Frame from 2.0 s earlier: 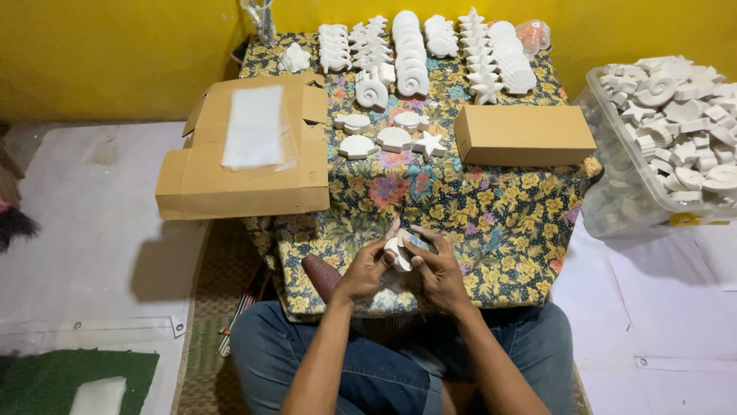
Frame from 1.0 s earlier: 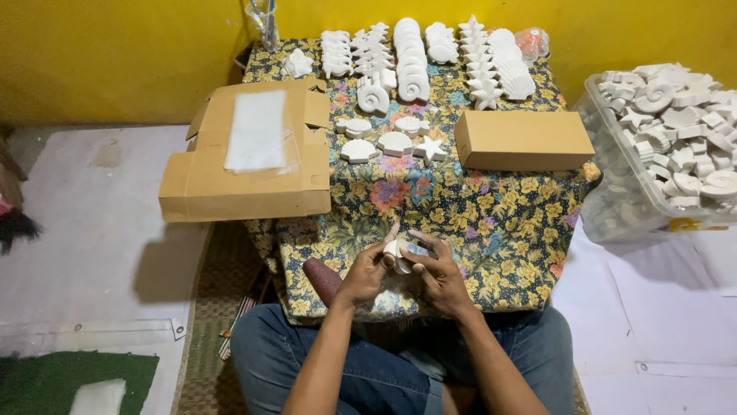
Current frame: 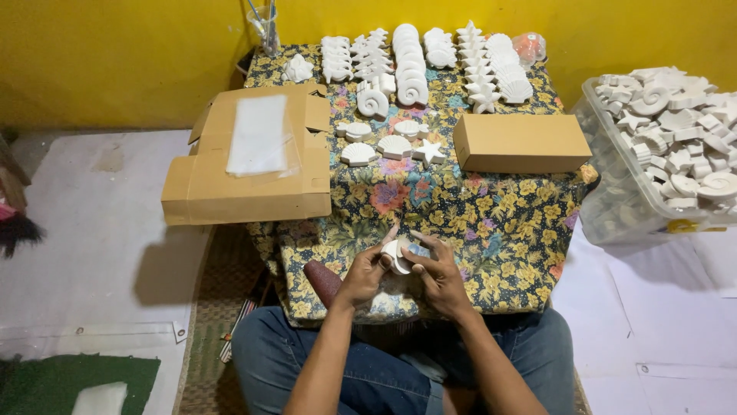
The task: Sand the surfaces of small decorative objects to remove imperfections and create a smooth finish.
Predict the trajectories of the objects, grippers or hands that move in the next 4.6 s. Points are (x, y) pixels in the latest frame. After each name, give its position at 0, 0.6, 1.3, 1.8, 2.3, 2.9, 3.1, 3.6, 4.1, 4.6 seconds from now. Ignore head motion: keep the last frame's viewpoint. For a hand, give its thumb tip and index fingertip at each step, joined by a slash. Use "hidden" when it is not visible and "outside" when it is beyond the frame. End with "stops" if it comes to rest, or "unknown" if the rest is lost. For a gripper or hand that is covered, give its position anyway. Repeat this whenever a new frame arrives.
left hand: (394, 258)/(405, 239) (391, 255)/(399, 231) (391, 255)/(406, 239) (392, 260)/(399, 243) (403, 264)/(411, 256) (400, 263)/(408, 252) (402, 264)/(408, 243) (391, 259)/(405, 244) (392, 258)/(405, 247) (382, 252)/(393, 232)
right hand: (413, 264)/(402, 250) (415, 261)/(406, 246) (419, 262)/(408, 249) (415, 269)/(402, 258) (410, 262)/(399, 247) (413, 259)/(403, 246) (411, 264)/(401, 248) (420, 262)/(408, 249) (416, 275)/(401, 262) (430, 262)/(416, 245)

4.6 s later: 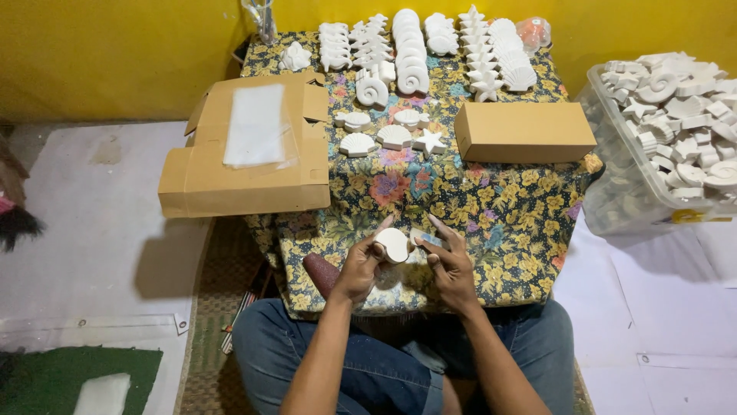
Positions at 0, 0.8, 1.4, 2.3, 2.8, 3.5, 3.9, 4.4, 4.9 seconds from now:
dusty maroon sandpaper roll: (426, 240) (414, 250) (418, 245) (411, 244) (416, 239) (409, 239) (413, 245) (409, 242) (412, 237)
left hand: (382, 244)/(393, 223) (377, 237)/(387, 221) (379, 239)/(390, 222) (381, 237)/(390, 222) (384, 241)/(393, 225) (393, 245)/(400, 227) (384, 240)/(388, 223) (390, 244)/(397, 225) (395, 247)/(400, 253)
right hand: (430, 254)/(416, 236) (415, 266)/(402, 253) (419, 258)/(406, 249) (411, 257)/(395, 247) (415, 251)/(403, 240) (407, 256)/(395, 243) (414, 258)/(402, 247) (406, 257)/(395, 241) (409, 250)/(399, 235)

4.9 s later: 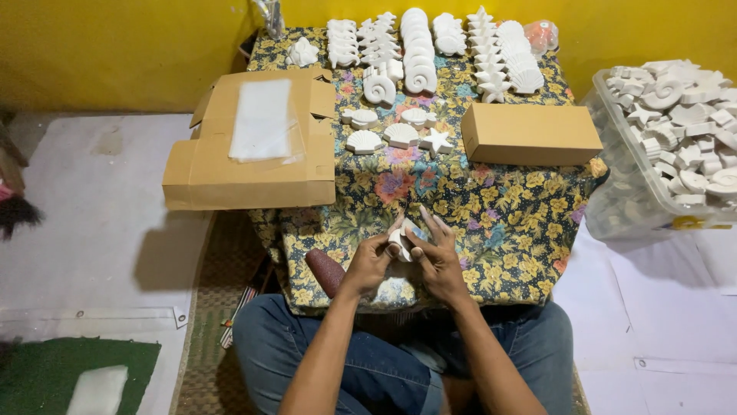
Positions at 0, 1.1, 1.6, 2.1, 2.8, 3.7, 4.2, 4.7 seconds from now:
white plaster spiral shell: (401, 243) (398, 242) (390, 238) (385, 237) (381, 247) (381, 259) (400, 275) (417, 280)
dusty maroon sandpaper roll: (417, 235) (413, 236) (430, 237) (447, 239) (441, 244) (423, 240) (414, 239) (414, 239)
left hand: (400, 245)/(404, 251) (401, 245)/(405, 248) (382, 232)/(395, 231) (366, 240)/(380, 229) (396, 265)/(381, 231) (398, 268)/(386, 226) (400, 273)/(385, 229) (420, 293)/(399, 227)
right hand: (413, 248)/(404, 233) (410, 251)/(400, 234) (437, 244)/(417, 230) (460, 236)/(434, 232) (457, 235)/(440, 232) (418, 248)/(449, 224) (410, 290)/(410, 248) (426, 287)/(421, 266)

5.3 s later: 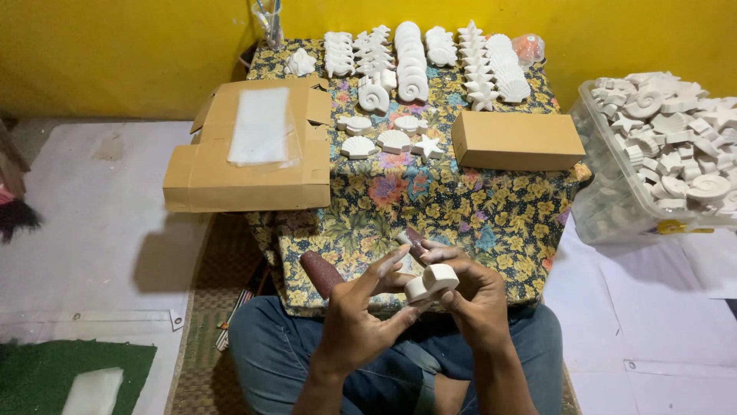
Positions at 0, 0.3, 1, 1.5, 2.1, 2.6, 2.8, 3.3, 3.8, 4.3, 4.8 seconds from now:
white plaster spiral shell: (432, 282) (427, 280) (432, 266) (435, 267) (445, 263) (451, 267) (442, 280) (479, 247) (526, 131) (482, 131) (498, 118)
left hand: (424, 308)/(405, 248) (423, 305)/(392, 233) (439, 294)/(404, 224) (440, 297)/(427, 248) (455, 300)/(421, 235) (435, 308)/(401, 228) (440, 314)/(411, 233) (400, 292)/(388, 262) (393, 296)/(386, 279) (399, 292)/(383, 272) (400, 292)/(387, 279)
right hand: (444, 291)/(431, 272) (438, 289)/(430, 282) (447, 263)/(430, 255) (447, 265)/(444, 271) (460, 258)/(459, 281) (465, 261)/(465, 281) (451, 274)/(445, 290) (492, 250)/(488, 248) (542, 124)/(530, 128) (497, 125)/(474, 121) (510, 119)/(489, 103)

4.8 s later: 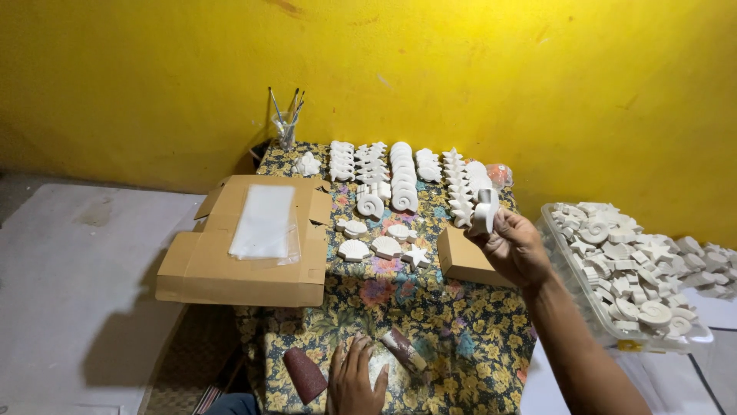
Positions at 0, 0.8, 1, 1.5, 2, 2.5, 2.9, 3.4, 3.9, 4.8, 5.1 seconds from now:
white plaster spiral shell: (485, 213) (474, 188) (472, 188) (437, 257) (394, 351) (394, 361) (391, 357) (411, 343) (437, 206) (415, 207) (414, 207)
left hand: (387, 366)/(374, 351) (388, 369)/(374, 352) (385, 371)/(374, 353) (391, 367)/(375, 347) (391, 361)/(386, 337) (390, 363)/(380, 339) (395, 369)/(377, 330) (410, 383)/(384, 333) (403, 387)/(382, 363) (392, 380)/(376, 356) (391, 381)/(378, 358)
right hand: (495, 216)/(477, 200) (474, 208)/(479, 201) (479, 208)/(477, 198) (443, 272)/(439, 264) (396, 371)/(393, 358) (422, 362)/(422, 316) (405, 367)/(402, 348) (407, 347)/(410, 330) (425, 216)/(445, 196) (419, 211)/(420, 194) (415, 217)/(420, 196)

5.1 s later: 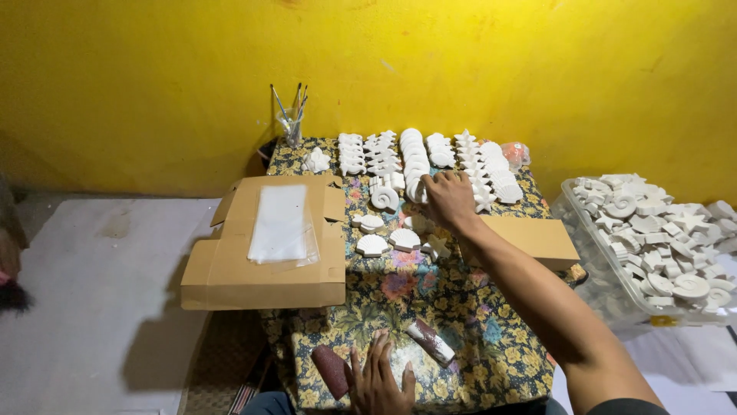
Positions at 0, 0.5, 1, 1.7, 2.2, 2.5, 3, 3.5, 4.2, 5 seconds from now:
white plaster spiral shell: (420, 190) (416, 198) (417, 197) (441, 207) (442, 211) (445, 211) hidden hidden (446, 215) (446, 215)
white plaster spiral shell: (413, 189) (413, 189) (413, 189) (413, 189) (413, 189) (413, 189) (412, 191) (410, 194) (469, 197) (467, 303)
right hand: (422, 200)/(426, 178) (413, 216)/(415, 190) (422, 212)/(418, 188) (432, 215)/(452, 215) (439, 225)/(448, 221) (450, 227)/(446, 202) (402, 197)/(433, 172) (402, 194)/(434, 166) (503, 185)/(450, 214) (481, 289)/(433, 285)

